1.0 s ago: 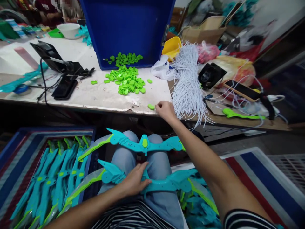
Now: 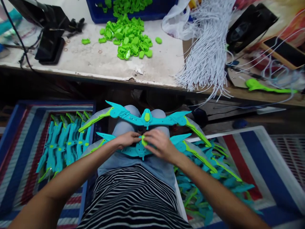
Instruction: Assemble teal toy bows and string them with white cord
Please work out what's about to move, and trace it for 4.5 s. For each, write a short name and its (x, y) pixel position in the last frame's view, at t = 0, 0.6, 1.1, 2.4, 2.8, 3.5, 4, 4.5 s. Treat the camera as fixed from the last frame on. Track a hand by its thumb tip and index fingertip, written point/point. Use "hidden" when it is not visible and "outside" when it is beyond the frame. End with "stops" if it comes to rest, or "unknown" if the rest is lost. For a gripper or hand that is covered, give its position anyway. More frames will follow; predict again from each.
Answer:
teal toy bow with green tips: (142, 149) (139, 150) (142, 149) (142, 154) (142, 156) (143, 152) (149, 157) (138, 146)
small green plastic cap: (144, 141) (140, 149) hidden hidden hidden hidden hidden (139, 146)
small green plastic cap: hidden hidden hidden (143, 111) (143, 154) (141, 157) hidden hidden
left hand: (145, 140)/(144, 142) (145, 147)/(144, 144) (143, 145)/(145, 140) (145, 147)/(140, 149) (148, 146)/(140, 148) (144, 153)/(141, 150) (141, 159)/(149, 152) (143, 138)/(145, 127)
right hand: (145, 143)/(141, 139) (140, 151)/(139, 146) (141, 146)/(138, 137) (142, 113)/(141, 110) (144, 159)/(141, 156) (139, 157)/(146, 143) (164, 160)/(162, 150) (199, 105)/(201, 102)

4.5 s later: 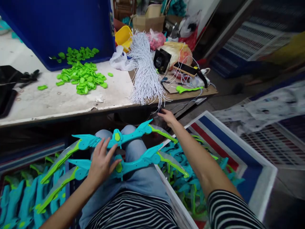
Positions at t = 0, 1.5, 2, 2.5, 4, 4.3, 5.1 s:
teal toy bow with green tips: (120, 168) (107, 172) (110, 171) (110, 171) (108, 178) (109, 177) (117, 183)
small green plastic cap: (119, 168) (106, 170) (110, 170) (110, 170) (108, 176) (109, 177) (112, 179)
white cord: hidden (161, 129) (161, 133) (155, 139) (138, 193) (166, 187) (166, 187)
white cord: hidden (174, 130) (172, 131) (174, 149) (176, 175) (180, 159) (189, 151)
left hand: (118, 158)/(118, 146) (174, 179)/(176, 177) (182, 174)/(183, 176) (174, 175)/(177, 179) (73, 218)/(70, 216) (110, 182)/(108, 173) (185, 155)/(185, 158)
right hand: (155, 113)/(157, 110) (190, 177)/(185, 176) (185, 180)/(181, 176) (182, 171)/(181, 168) (175, 182)/(173, 179) (188, 160)/(186, 164) (193, 147)/(188, 148)

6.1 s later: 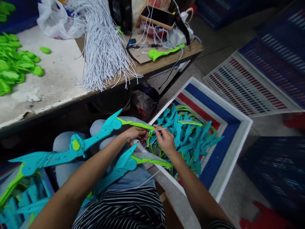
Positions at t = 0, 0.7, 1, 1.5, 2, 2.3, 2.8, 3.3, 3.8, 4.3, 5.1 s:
teal toy bow with green tips: (77, 147) (77, 147) (77, 147) (81, 142) (85, 141) (88, 137) (84, 140) (78, 141) (80, 141) (81, 140) (53, 157)
white cord: (160, 130) (159, 132) (156, 133) (118, 132) (94, 160) (80, 166) (56, 175) (53, 172) (51, 173) (52, 173) (38, 178)
left hand: (148, 133)/(149, 133) (153, 132)/(151, 135) (150, 132)/(150, 135) (90, 136)/(94, 138) (13, 200)/(32, 184) (5, 218)/(39, 199) outside outside outside outside outside
right hand: (156, 130)/(153, 129) (155, 132)/(152, 132) (155, 129)/(154, 129) (147, 125)/(146, 121) (119, 123)/(118, 119) (67, 157)/(53, 155) (67, 149)/(62, 148) (65, 151)/(61, 148) (65, 151)/(61, 148) (66, 150)/(62, 148) (40, 156)/(36, 151)

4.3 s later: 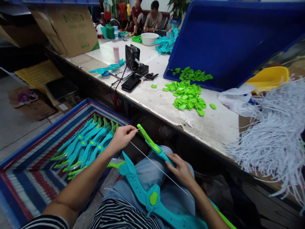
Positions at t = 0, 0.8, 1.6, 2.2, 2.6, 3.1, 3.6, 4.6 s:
teal toy bow with green tips: (153, 200) (153, 200) (153, 200) (153, 200) (153, 200) (153, 200) (153, 200) (156, 194)
teal toy bow with green tips: (176, 167) (178, 168) (180, 177) (183, 178) (185, 179) (188, 183) (184, 180) (181, 181)
white cord: (111, 190) (111, 190) (111, 190) (111, 190) (111, 190) (111, 190) (111, 190) (121, 199)
white cord: (160, 169) (160, 167) (159, 167) (178, 193) (198, 203) (198, 198) (184, 203) (142, 195)
left hand: (137, 130)/(137, 133) (142, 129)/(140, 128) (139, 137)/(143, 139) (133, 127)/(134, 128) (140, 131)/(137, 131) (140, 129)/(139, 131) (137, 138)/(138, 139) (113, 180)/(110, 185)
right hand: (166, 161)/(162, 153) (164, 152)/(162, 144) (170, 109)/(168, 113) (137, 133)/(135, 134) (140, 130)/(136, 128) (140, 130)/(135, 128) (140, 137)/(136, 139) (109, 164)/(107, 155)

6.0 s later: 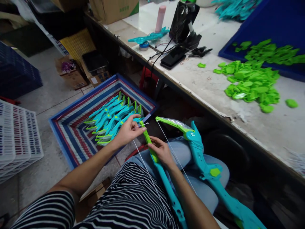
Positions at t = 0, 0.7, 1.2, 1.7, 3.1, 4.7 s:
teal toy bow with green tips: (171, 193) (170, 190) (177, 192) (180, 196) (181, 198) (193, 208)
teal toy bow with green tips: (213, 174) (213, 174) (213, 174) (213, 174) (213, 174) (206, 185)
white cord: (150, 177) (163, 178) (180, 195) (175, 190) (170, 187) (229, 201)
white cord: (179, 162) (179, 162) (179, 162) (179, 162) hidden (234, 177)
left hand: (145, 127)/(144, 121) (146, 125)/(146, 124) (153, 115)/(153, 119) (153, 122)/(149, 124) (154, 125)/(153, 125) (182, 180)/(193, 175)
right hand: (147, 144)/(146, 137) (154, 118)/(153, 121) (152, 123)/(148, 124) (153, 122)/(150, 125) (154, 122)/(150, 123) (208, 178)/(202, 172)

